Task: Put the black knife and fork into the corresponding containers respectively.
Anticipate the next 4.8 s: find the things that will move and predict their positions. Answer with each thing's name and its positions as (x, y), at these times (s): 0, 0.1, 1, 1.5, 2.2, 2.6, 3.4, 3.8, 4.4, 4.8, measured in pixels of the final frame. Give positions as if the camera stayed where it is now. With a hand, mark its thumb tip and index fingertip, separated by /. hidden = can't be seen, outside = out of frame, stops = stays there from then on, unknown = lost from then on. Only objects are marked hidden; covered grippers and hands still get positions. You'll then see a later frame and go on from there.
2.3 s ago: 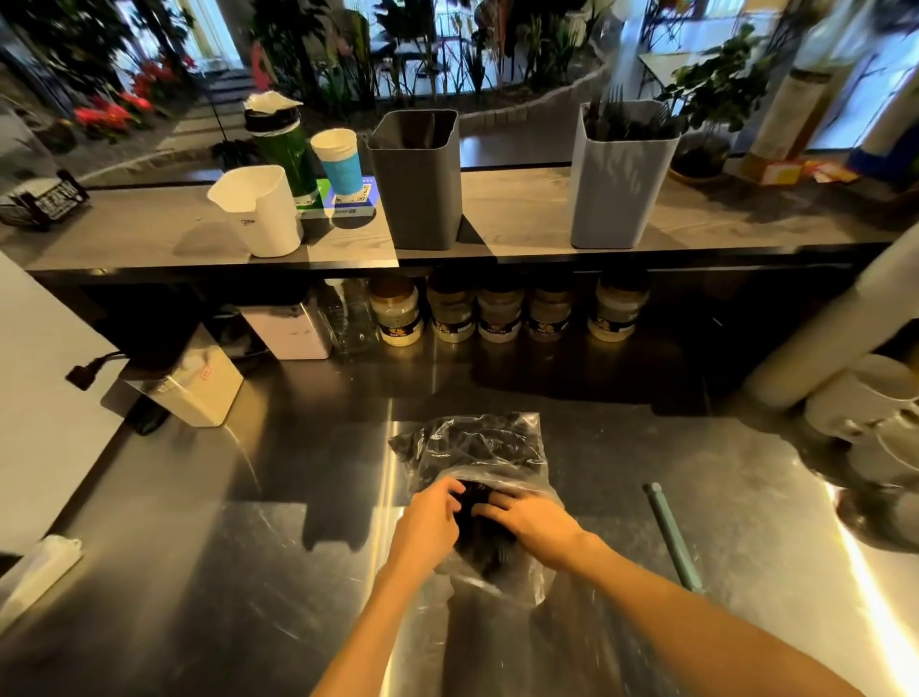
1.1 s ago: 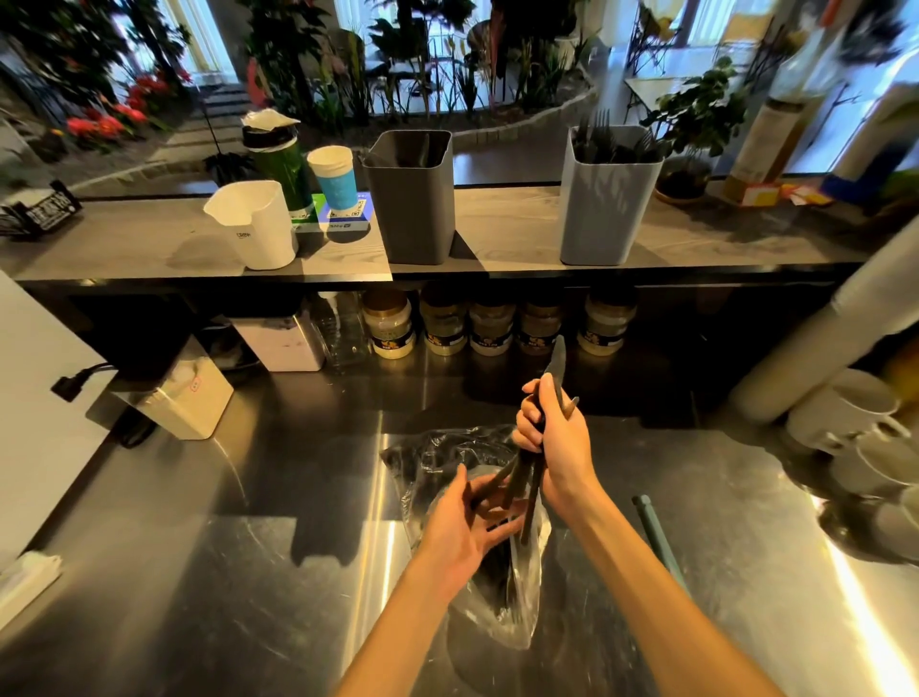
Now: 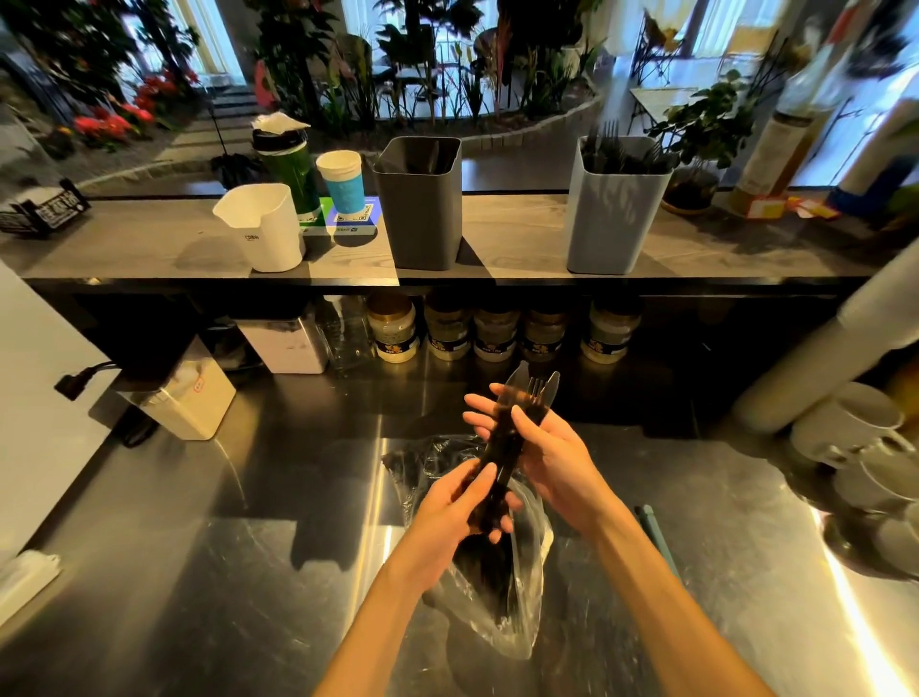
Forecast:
clear plastic cutlery bag: (477, 543) (477, 543) (477, 543) (477, 543) (477, 543) (477, 543) (477, 543) (473, 510) (471, 529) (481, 538)
black plastic knives: (501, 446) (499, 445) (451, 266) (418, 94) hidden hidden hidden hidden hidden hidden
black plastic forks: (514, 443) (510, 442) (489, 258) (469, 36) (594, 73) (636, 139) hidden hidden hidden hidden
black plastic knives: hidden hidden hidden hidden hidden hidden hidden hidden (519, 534) (570, 555)
black plastic forks: hidden hidden hidden hidden hidden hidden hidden hidden (527, 540) (582, 558)
left hand: (497, 473)/(512, 473) (497, 470)/(511, 475) (433, 285)/(466, 319) (397, 90)/(412, 73) (517, 107)/(519, 88) (608, 93)/(624, 78) (477, 525)/(486, 541) (461, 550)/(472, 538) (463, 504)/(484, 504) (543, 579)/(564, 508)
right hand: (516, 411)/(494, 392) (511, 409)/(484, 393) (452, 238)/(446, 248) (410, 21)/(421, 10) (578, 24)/(578, 27) (634, 106)/(645, 81) (507, 544)/(499, 547) (484, 567)/(515, 551) (516, 540)/(523, 557) (555, 547)/(562, 570)

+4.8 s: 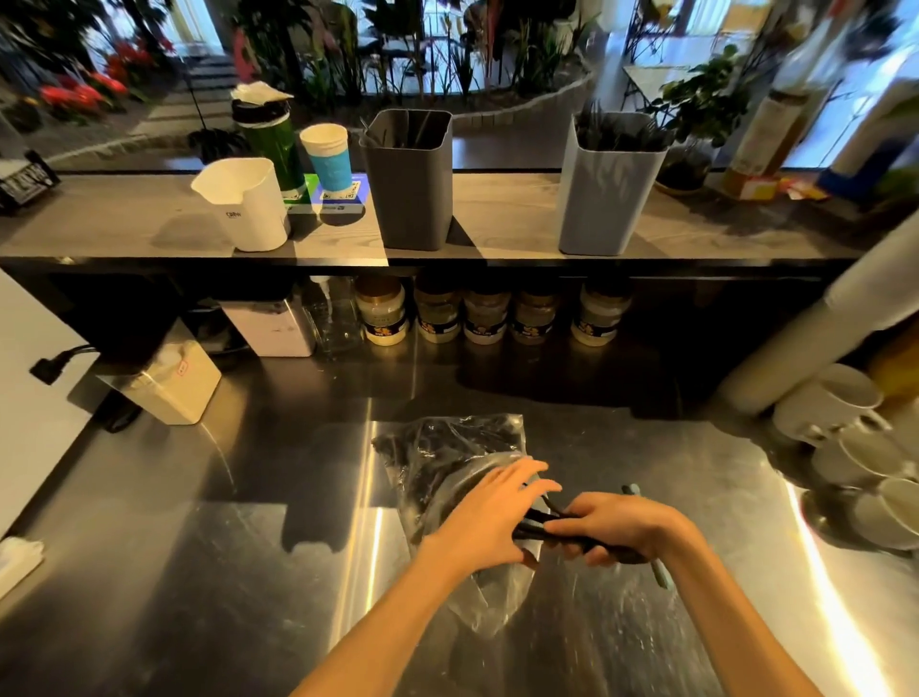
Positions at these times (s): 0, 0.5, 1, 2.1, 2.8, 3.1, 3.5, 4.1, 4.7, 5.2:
black plastic knives: (560, 533) (547, 480) (514, 451) (498, 444) (493, 437) (455, 424) (423, 321) (544, 62) (556, 81) (505, 78)
black plastic forks: (572, 536) (559, 476) (538, 438) (526, 428) (546, 387) (550, 345) (539, 230) outside hidden hidden
left hand: (534, 557)/(555, 488) (520, 499)/(541, 474) (534, 457)/(549, 466) (522, 449)/(534, 439) (510, 443)/(521, 452) (476, 417)/(484, 430) (441, 306)/(454, 332) (568, 28)/(576, 56) (579, 28)/(592, 70) (538, 36)/(542, 73)
right hand: (545, 526)/(552, 548) (570, 425)/(569, 450) (549, 423)/(546, 416) (549, 421)/(539, 410) (561, 366)/(562, 364) (561, 325)/(563, 322) (556, 186)/(563, 172) outside (622, 0)/(609, 24) (548, 7)/outside

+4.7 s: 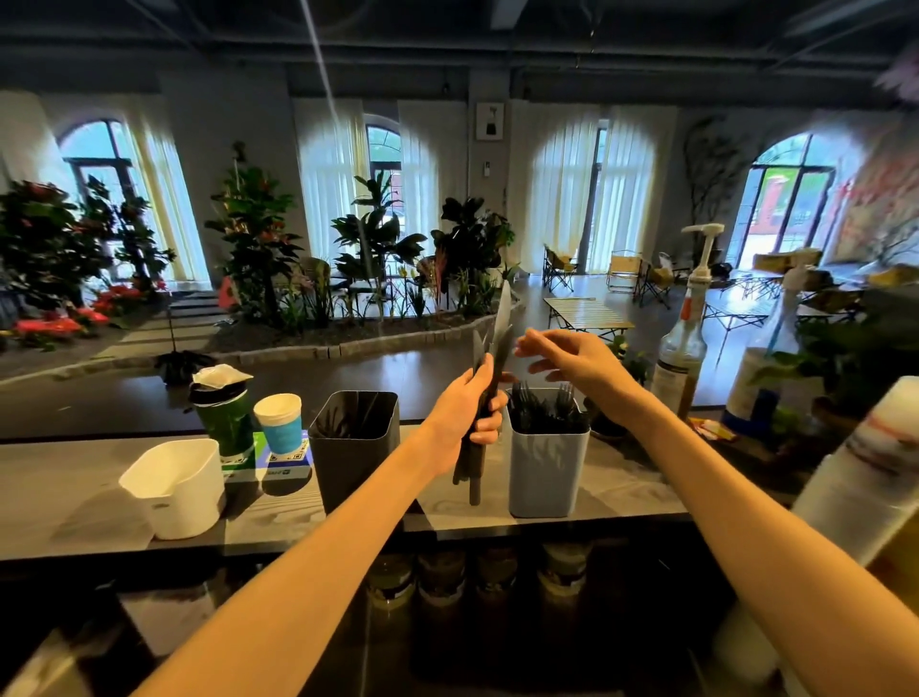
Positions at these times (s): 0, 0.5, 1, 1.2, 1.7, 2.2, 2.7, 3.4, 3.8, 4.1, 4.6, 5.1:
black plastic knives: (482, 395) (437, 401) (391, 336) (372, 314) (362, 409) hidden hidden hidden hidden hidden hidden hidden
left hand: (496, 360)/(511, 386) (462, 375)/(470, 390) (413, 353)/(415, 374) (399, 324)/(405, 342) (370, 411)/(366, 400) (359, 509)/(358, 486) outside outside outside outside outside outside
right hand: (526, 339)/(520, 347) (468, 356)/(456, 343) (391, 325)/(390, 315) (363, 300)/(370, 288) (362, 383)/(373, 374) (395, 494)/(400, 493) outside outside outside outside outside outside

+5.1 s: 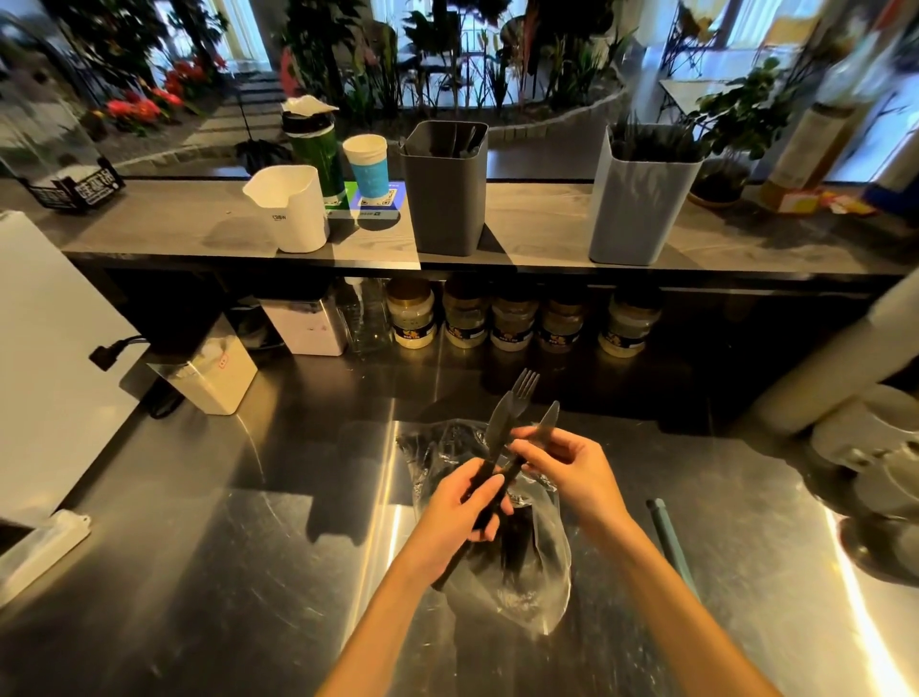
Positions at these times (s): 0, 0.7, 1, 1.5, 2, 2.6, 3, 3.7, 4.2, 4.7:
clear plastic cutlery bag: (491, 525) (491, 525) (491, 525) (491, 525) (491, 525) (491, 525) (491, 525) (491, 525) (484, 503) (483, 507)
black plastic knives: (495, 471) (491, 465) (497, 465) (488, 444) (503, 250) (519, 136) (498, 19) hidden hidden hidden
black plastic fork: (498, 438) (484, 430) (498, 432) (518, 401) (656, 108) hidden hidden hidden hidden hidden
left hand: (502, 479)/(511, 477) (501, 479)/(505, 472) (502, 480)/(511, 486) (504, 452)/(512, 453) (498, 270)/(512, 299) (528, 131)/(544, 166) (499, 40)/(520, 52) (441, 219)/(442, 203) (470, 533)/(476, 522) (461, 505)/(475, 505)
right hand: (518, 446)/(515, 432) (524, 451)/(523, 437) (534, 433)/(533, 415) (532, 373)/(522, 371) (698, 97)/(700, 55) (629, 84)/(613, 48) outside (480, 172)/(479, 171) (512, 537)/(494, 504) (520, 549)/(504, 541)

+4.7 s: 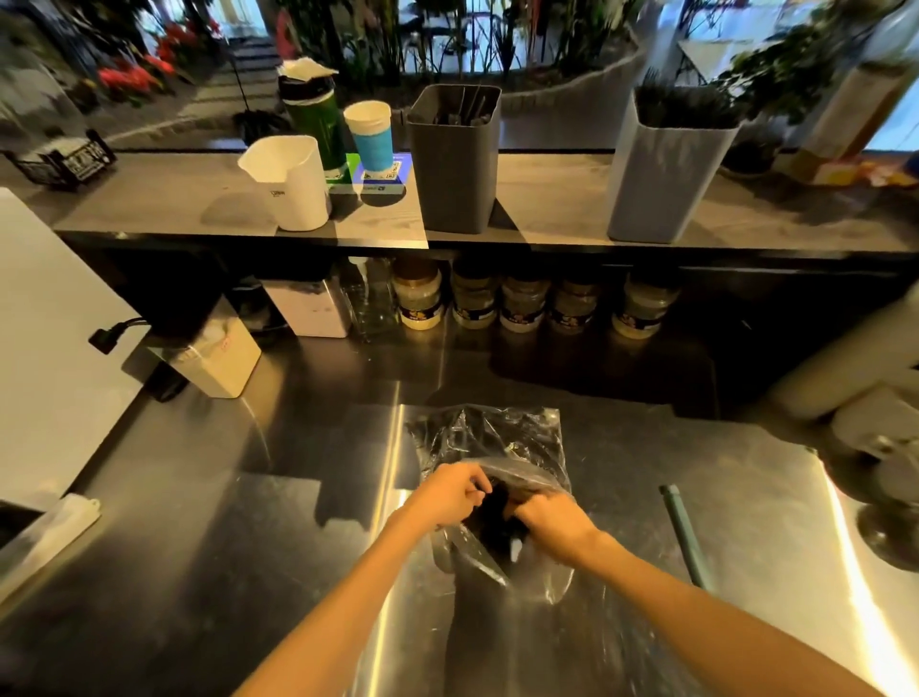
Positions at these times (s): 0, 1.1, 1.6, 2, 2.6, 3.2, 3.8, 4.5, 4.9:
clear plastic cutlery bag: (494, 496) (495, 411) stops
black plastic knives: hidden (534, 425) (536, 390) (529, 198) outside hidden hidden hidden hidden
black plastic forks: hidden (517, 417) (517, 381) (486, 254) (350, 150) (488, 59) outside hidden hidden
left hand: (472, 493)/(485, 493) (518, 426)/(539, 440) (527, 399)/(535, 408) (468, 230)/(495, 241) (352, 112)/(373, 135) (499, 46)/(525, 65) outside (658, 100)/(677, 94) (554, 408)/(552, 416)
right hand: (531, 536)/(514, 528) (535, 407)/(535, 394) (554, 376)/(550, 363) (548, 163)/(555, 160) outside outside outside (709, 109)/(711, 100) (561, 460)/(551, 462)

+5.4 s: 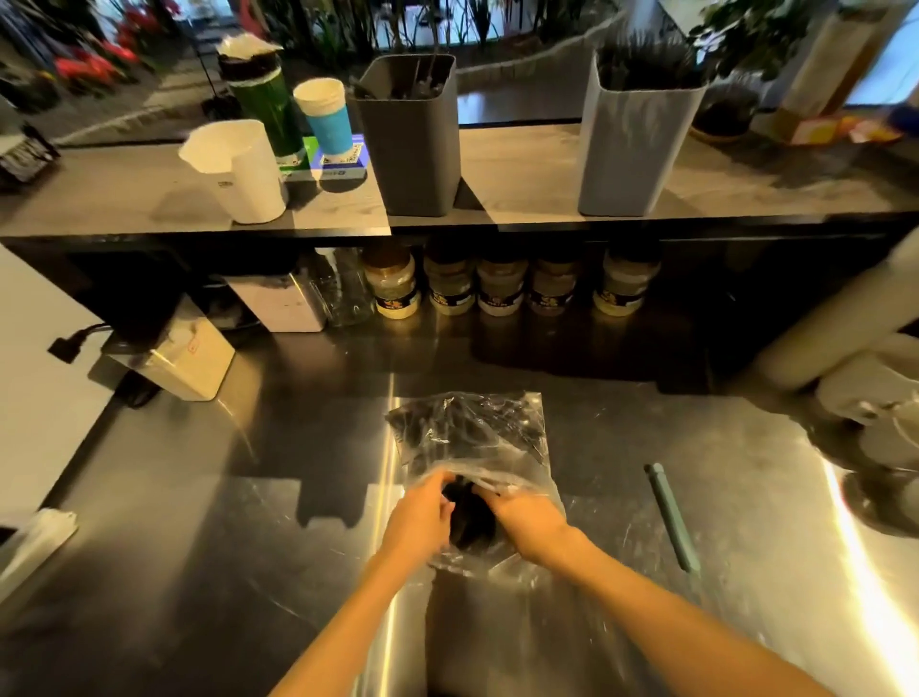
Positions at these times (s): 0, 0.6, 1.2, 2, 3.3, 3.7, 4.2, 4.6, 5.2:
clear plastic cutlery bag: (477, 481) (476, 494) (479, 510) (479, 510) (479, 510) (479, 510) (479, 510) (479, 510) hidden
single black plastic utensil: hidden hidden (518, 461) (548, 426) outside outside hidden hidden hidden
black plastic forks: hidden hidden (510, 477) (474, 474) (316, 198) (298, 138) (385, 82) (507, 30) outside
left hand: (446, 504)/(455, 481) (459, 482)/(469, 479) (508, 521)/(498, 455) (498, 459)/(514, 466) (325, 181)/(358, 220) (301, 106)/(344, 128) (384, 68)/(420, 76) (554, 38)/(548, 79) outside
right hand: (504, 516)/(475, 474) (519, 506)/(508, 502) (506, 467)/(500, 445) (531, 409)/(517, 403) outside outside (390, 21)/(423, 27) outside outside

